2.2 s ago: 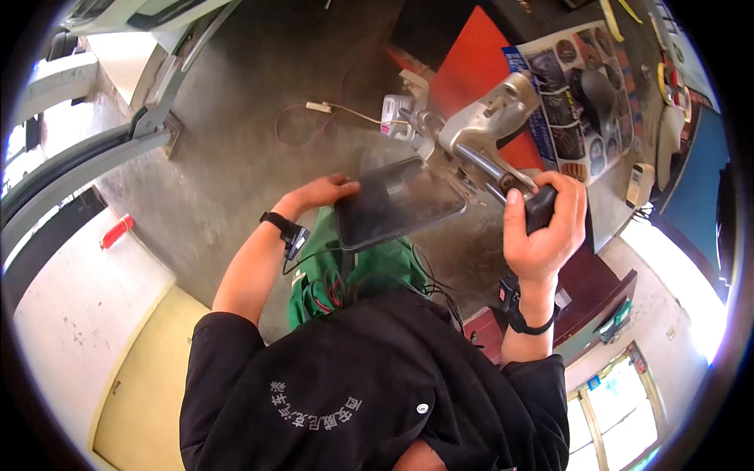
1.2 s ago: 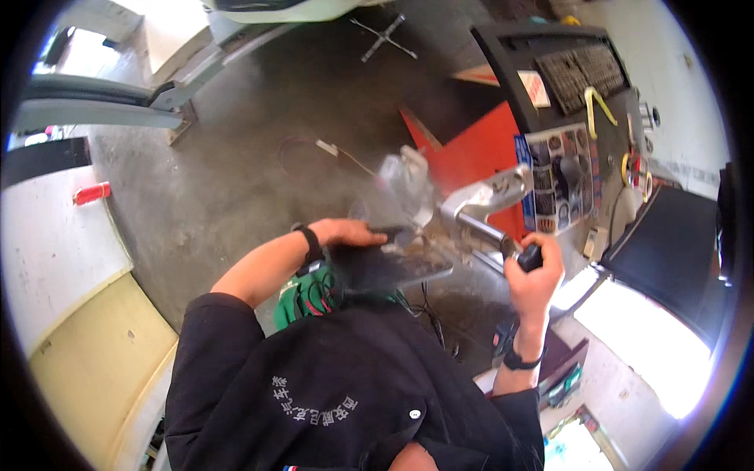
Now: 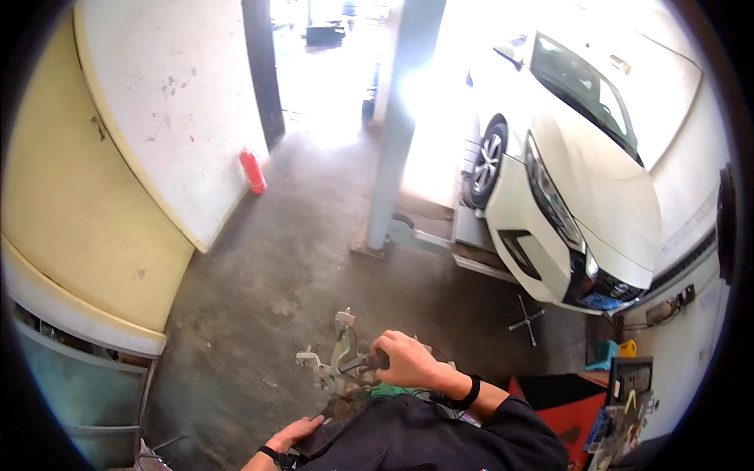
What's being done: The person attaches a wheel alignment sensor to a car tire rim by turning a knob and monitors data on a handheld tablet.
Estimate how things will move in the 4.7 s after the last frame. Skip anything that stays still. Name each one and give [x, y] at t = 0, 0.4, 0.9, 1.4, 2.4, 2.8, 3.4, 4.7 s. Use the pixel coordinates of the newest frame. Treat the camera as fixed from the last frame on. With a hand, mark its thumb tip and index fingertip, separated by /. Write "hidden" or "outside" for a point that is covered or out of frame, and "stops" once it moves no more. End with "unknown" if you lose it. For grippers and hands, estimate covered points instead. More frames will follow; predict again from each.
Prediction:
silver wheel alignment clamp with black knob and target plate: [344, 374] [294, 291] [285, 194] [302, 148] [391, 106] [431, 112] [455, 119] [446, 108]
left hand: [322, 418]/[323, 431] [282, 351]/[289, 368] [265, 243]/[266, 258] [274, 175]/[265, 190] [364, 115]/[353, 120] [405, 118]/[397, 123] [429, 124]/[420, 128] [424, 109]/[418, 111]
right hand: [381, 368]/[377, 352] [312, 255]/[309, 245] [306, 160]/[308, 155] [327, 124]/[332, 124] [407, 88]/[411, 88] [449, 96]/[453, 95] [469, 103]/[472, 104] [458, 100]/[463, 102]

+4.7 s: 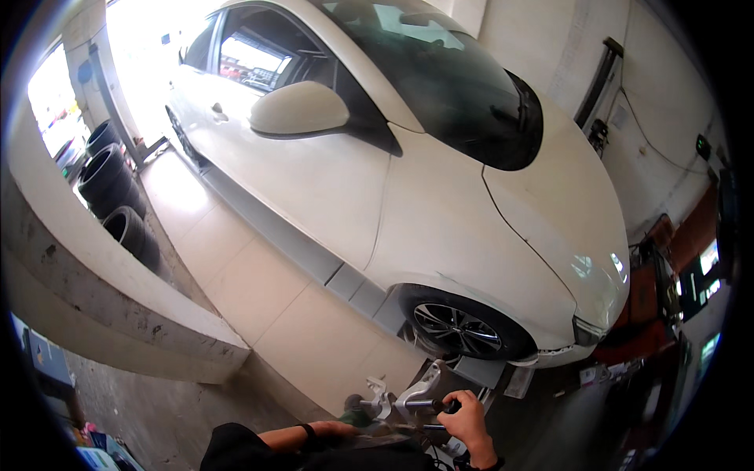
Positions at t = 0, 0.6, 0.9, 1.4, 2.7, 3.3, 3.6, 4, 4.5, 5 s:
silver wheel alignment clamp with black knob and target plate: [403, 412] [404, 421] [405, 422] [406, 421] [416, 405] [417, 392] [430, 387] [436, 390] [446, 378] [446, 359]
left hand: [359, 430]/[359, 440] [358, 432]/[355, 440] [359, 433]/[355, 441] [356, 432]/[351, 439] [368, 425]/[358, 434] [360, 417]/[354, 423] [373, 416]/[363, 423] [389, 421]/[378, 430] [414, 412]/[405, 422] [424, 394]/[414, 399]
right hand: [442, 413]/[447, 402] [447, 427]/[453, 416] [448, 431]/[455, 420] [444, 433]/[457, 424] [457, 409]/[463, 400] [465, 391]/[468, 383] [475, 389]/[478, 378] [482, 380]/[485, 371] [480, 368]/[483, 356] [470, 353]/[472, 348]

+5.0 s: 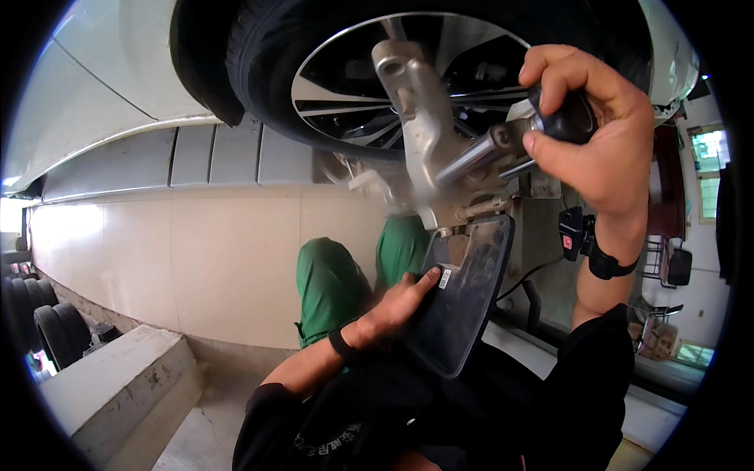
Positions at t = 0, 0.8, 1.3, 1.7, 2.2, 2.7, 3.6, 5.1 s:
silver wheel alignment clamp with black knob and target plate: [443, 184] [440, 181] [428, 179] [419, 186] [430, 205] [426, 201] [424, 189] [421, 177]
left hand: [432, 271]/[417, 280] [407, 251]/[413, 268] [402, 248]/[411, 263] [396, 251]/[404, 263] [377, 248]/[384, 264] [371, 250]/[381, 262] [407, 249]/[395, 251] [395, 245]/[396, 253]
right hand: [541, 136]/[555, 112] [525, 127]/[529, 105] [493, 139]/[498, 114] [483, 147]/[477, 121] [476, 166]/[462, 131] [474, 166]/[457, 123] [478, 168]/[488, 139] [488, 159]/[489, 122]

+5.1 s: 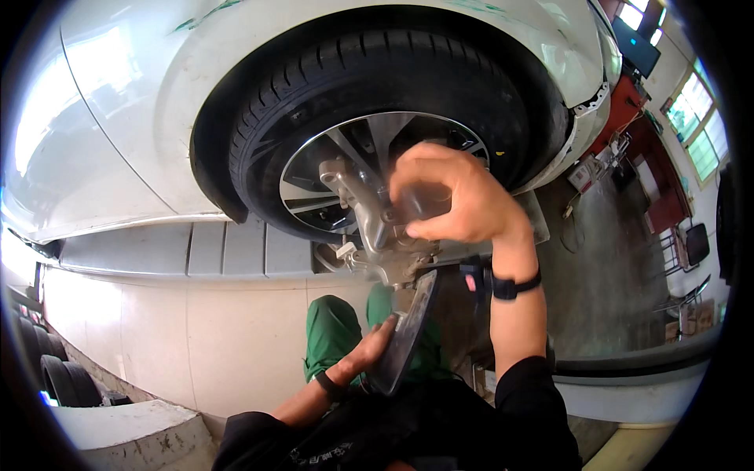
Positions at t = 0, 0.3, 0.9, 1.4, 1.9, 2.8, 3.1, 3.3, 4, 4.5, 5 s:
left hand: [388, 317]/[394, 326] [387, 318]/[389, 321] [388, 317]/[392, 321] [389, 316]/[393, 323] [385, 315]/[391, 325] [397, 316]/[395, 321] [399, 315]/[392, 320] [397, 315]/[389, 321] [398, 312]/[390, 322] [403, 309]/[395, 325] [403, 306]/[395, 324]
right hand: [412, 216]/[402, 189] [390, 206]/[401, 181] [407, 211]/[405, 179] [404, 205]/[404, 175] [408, 216]/[404, 182] [398, 197]/[401, 183] [422, 225]/[412, 197] [402, 198]/[404, 170] [419, 208]/[416, 194] [424, 210]/[420, 192] [421, 210]/[416, 186]

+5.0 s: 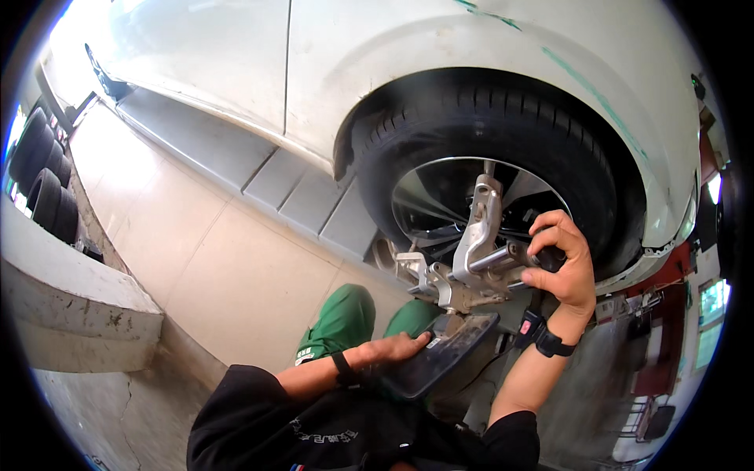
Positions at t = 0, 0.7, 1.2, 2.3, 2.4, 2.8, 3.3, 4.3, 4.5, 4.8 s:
left hand: [431, 332]/[408, 344] [424, 333]/[401, 339] [414, 335]/[405, 336] [419, 332]/[407, 336] [416, 334]/[412, 335] [419, 332]/[402, 337] [416, 335]/[403, 337] stops
right hand: [528, 263]/[536, 244] [519, 253]/[537, 224] [518, 256]/[532, 229] [518, 242]/[537, 227] [519, 253]/[536, 230] [520, 241]/[534, 227] [523, 240]/[539, 219] [523, 242]/[537, 225] [521, 248]/[536, 230] [529, 263]/[530, 241]

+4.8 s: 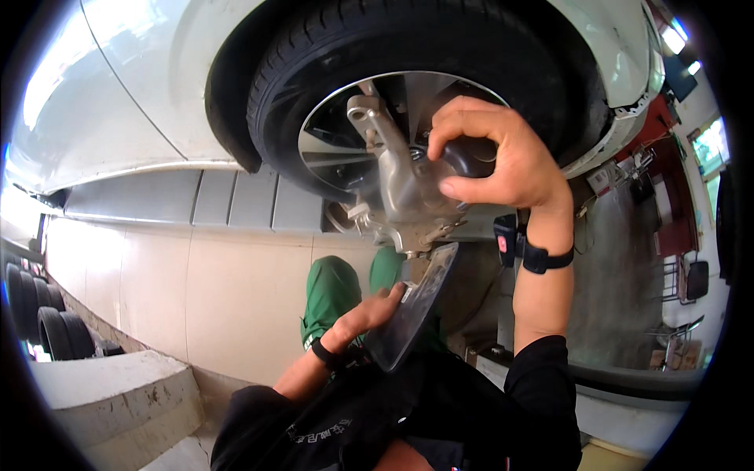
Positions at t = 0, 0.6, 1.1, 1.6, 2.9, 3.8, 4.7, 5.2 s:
silver wheel alignment clamp with black knob and target plate: [410, 210] [407, 209] [412, 207] [414, 214] [410, 209] [416, 205] [410, 198] [417, 193]
left hand: [399, 291]/[400, 288] [396, 298]/[398, 291] [393, 303]/[397, 294] [394, 304]/[400, 291] [391, 301]/[397, 287] [399, 286]/[394, 290] [403, 229]/[370, 200] [428, 220]/[396, 177]
right hand: [450, 180]/[439, 154] [444, 170]/[442, 131] [454, 190]/[443, 139] [451, 187]/[442, 154] [435, 153]/[448, 120] [435, 159]/[439, 135] [437, 153]/[449, 115] [461, 188]/[440, 137]

